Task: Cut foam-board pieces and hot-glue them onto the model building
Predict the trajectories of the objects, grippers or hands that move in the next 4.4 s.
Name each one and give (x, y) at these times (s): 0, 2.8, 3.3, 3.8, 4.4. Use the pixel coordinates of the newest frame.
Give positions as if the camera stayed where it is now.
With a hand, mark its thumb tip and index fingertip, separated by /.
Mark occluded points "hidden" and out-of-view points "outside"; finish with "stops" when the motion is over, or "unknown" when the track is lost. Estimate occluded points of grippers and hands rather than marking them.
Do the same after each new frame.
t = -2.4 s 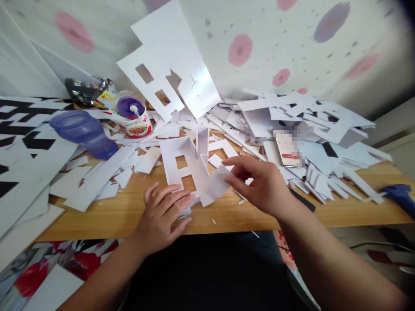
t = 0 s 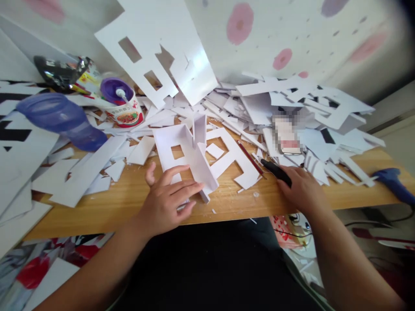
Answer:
small white foam-board piece: hidden hidden hidden (233, 218) (249, 206)
black utility knife: (279, 173) (319, 167) (307, 204) (288, 199) (293, 230)
left hand: (193, 197)/(204, 188) (202, 204)/(206, 189) (191, 190)/(197, 196) (225, 225)/(233, 229) (244, 213)/(251, 215)
right hand: (280, 178)/(281, 165) (284, 175)/(276, 170) (277, 210)/(274, 189) (282, 209)/(280, 197) (292, 241)/(286, 209)

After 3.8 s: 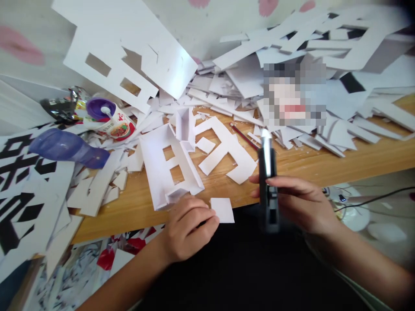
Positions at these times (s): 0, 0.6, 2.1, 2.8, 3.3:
small white foam-board piece: (222, 210) (241, 195) (238, 192) (237, 190) (221, 199)
black utility knife: (268, 186) (286, 216) (262, 208) (259, 208) (266, 201)
left hand: (215, 219)/(220, 222) (236, 202)/(243, 204) (237, 206)/(243, 203) (235, 203)/(241, 202) (213, 200)/(213, 196)
right hand: (274, 194)/(268, 182) (294, 227)/(278, 194) (289, 231)/(261, 199) (284, 225)/(253, 196) (279, 216)/(253, 185)

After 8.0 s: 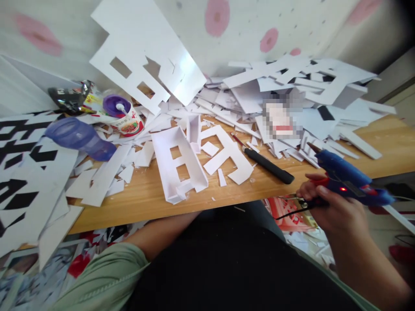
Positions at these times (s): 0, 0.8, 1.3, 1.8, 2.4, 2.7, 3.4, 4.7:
small white foam-board piece: hidden (97, 264) (183, 178) (177, 170) (174, 160) (177, 161) (177, 164) (182, 179)
blue hot glue gun: (347, 177) (275, 196) (253, 193) (240, 200) (223, 197) (222, 197) (224, 195) (250, 181)
right hand: (315, 187)/(309, 176) (259, 211)/(251, 199) (241, 209)/(234, 199) (226, 216)/(227, 208) (209, 205)/(215, 204) (208, 205)/(217, 204) (211, 204)/(219, 204) (233, 195)/(235, 194)

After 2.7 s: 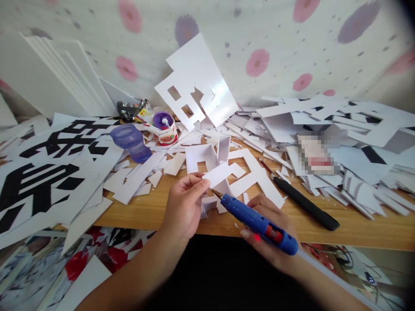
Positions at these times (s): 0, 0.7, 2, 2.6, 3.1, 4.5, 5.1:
small white foam-board piece: (217, 175) (217, 177) (219, 194) (217, 195) (215, 192) (224, 195) (226, 196)
blue hot glue gun: (257, 224) (265, 223) (311, 213) (309, 223) (305, 227) (305, 233) (321, 233)
left hand: (212, 180)/(204, 187) (210, 183)/(203, 189) (210, 195)/(199, 197) (206, 197)/(197, 198) (204, 193)/(198, 194) (212, 199)/(217, 200) (210, 198)/(215, 203)
right hand: (241, 229)/(250, 231) (244, 229)/(252, 231) (273, 225)/(272, 225) (271, 234)/(269, 230) (274, 236)/(270, 226) (265, 230)/(281, 241) (272, 229)/(284, 243)

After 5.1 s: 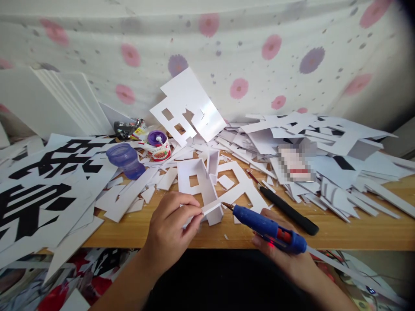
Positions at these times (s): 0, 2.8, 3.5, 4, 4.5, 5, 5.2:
small white foam-board piece: (211, 206) (211, 213) (203, 222) (203, 214) (211, 213) (208, 218) (208, 219)
blue hot glue gun: (267, 229) hidden (409, 219) stops
left hand: (197, 210)/(200, 214) (201, 201)/(201, 205) (198, 205)/(195, 210) (202, 195)/(198, 193) (178, 201)/(174, 206) (180, 210)/(178, 214) (181, 211)/(179, 214)
right hand: (252, 236)/(264, 248) (344, 168)/(336, 167) (194, 212)/(186, 214) (206, 203)/(203, 208) (210, 209)/(218, 216) (207, 218)/(219, 221) (206, 222)/(217, 223)

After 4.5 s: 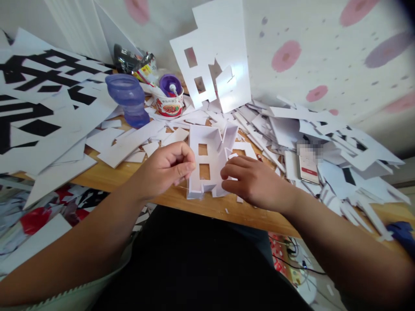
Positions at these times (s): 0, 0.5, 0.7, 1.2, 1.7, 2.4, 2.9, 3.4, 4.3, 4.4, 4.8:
small white foam-board piece: (222, 186) (217, 190) (216, 190) (215, 191) (214, 192) (225, 187) stops
left hand: (197, 164)/(191, 168) (193, 174)/(188, 178) (193, 175)/(188, 178) (194, 179)/(189, 182) (195, 180)/(190, 182) (193, 181)/(189, 183) (193, 186)/(189, 182) (194, 187)/(189, 198) (229, 172)/(228, 175) (227, 164)/(226, 166) (234, 173)/(234, 175)
right hand: (227, 182)/(231, 191) (220, 190)/(230, 196) (218, 193)/(227, 197) (218, 194)/(226, 198) (219, 195)/(221, 199) (233, 193)/(227, 186) (232, 196)/(226, 185) (253, 196)/(253, 187) (218, 187)/(219, 177) (217, 185)/(217, 182) (240, 150)/(239, 152)

